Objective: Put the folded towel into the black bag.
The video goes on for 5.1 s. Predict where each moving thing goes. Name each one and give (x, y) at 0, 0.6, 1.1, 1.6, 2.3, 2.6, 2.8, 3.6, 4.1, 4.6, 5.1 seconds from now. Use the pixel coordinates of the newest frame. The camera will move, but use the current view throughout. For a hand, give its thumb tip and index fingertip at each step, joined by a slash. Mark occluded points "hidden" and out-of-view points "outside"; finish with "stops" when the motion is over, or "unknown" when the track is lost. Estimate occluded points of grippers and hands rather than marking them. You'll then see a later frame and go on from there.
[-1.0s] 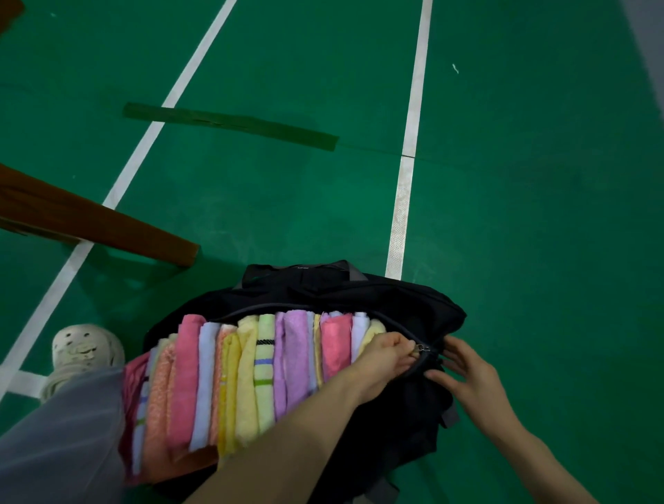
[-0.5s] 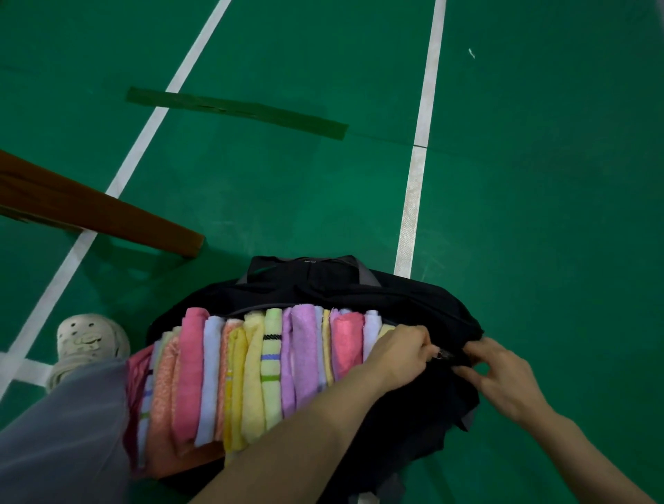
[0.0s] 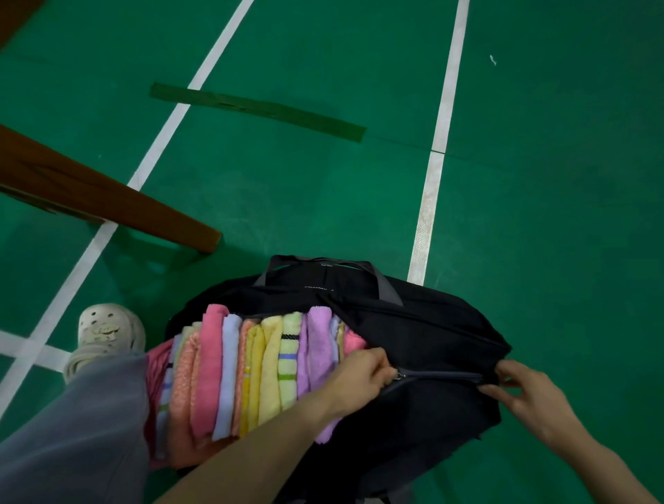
black duffel bag: (363, 390) (343, 390) (347, 394) (324, 393) (320, 387) (313, 392) (305, 400) (292, 403) (289, 399) (282, 396) (274, 408)
left hand: (395, 366)/(385, 375) (386, 362)/(381, 375) (340, 375)/(327, 388) (316, 384)/(311, 388) (274, 369)/(260, 387) (255, 358)/(246, 369) (240, 356)/(240, 360) (180, 358)/(179, 365) (193, 357)/(188, 374) (182, 362)/(169, 375) (154, 354)/(134, 374)
right hand: (476, 391)/(500, 391) (397, 378)/(412, 380) (450, 366)/(471, 372) (352, 466)/(339, 411) (455, 393)/(447, 372) (397, 418)/(388, 369) (255, 383)/(252, 345) (320, 363)/(324, 367) (288, 368)/(293, 369) (214, 373)/(218, 345) (218, 350)/(233, 341)

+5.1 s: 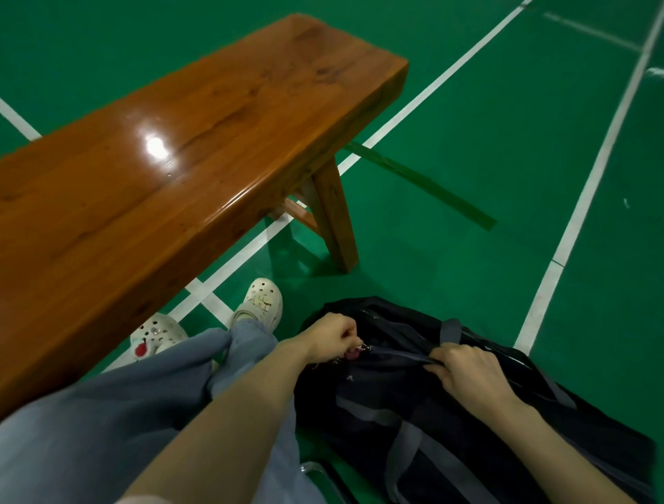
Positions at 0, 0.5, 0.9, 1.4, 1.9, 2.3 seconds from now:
black duffel bag: (456, 414) (474, 423) (477, 421) (476, 420) (470, 426) (469, 425)
left hand: (360, 338)/(350, 346) (373, 349)/(370, 361) (380, 344)/(379, 358) (387, 350)/(384, 365) (349, 335)/(338, 338) (332, 331)/(325, 330)
right hand: (421, 354)/(423, 353) (458, 365)/(455, 363) (454, 363)/(450, 363) (449, 371)/(445, 369) (447, 379)/(446, 378) (422, 374)/(422, 374)

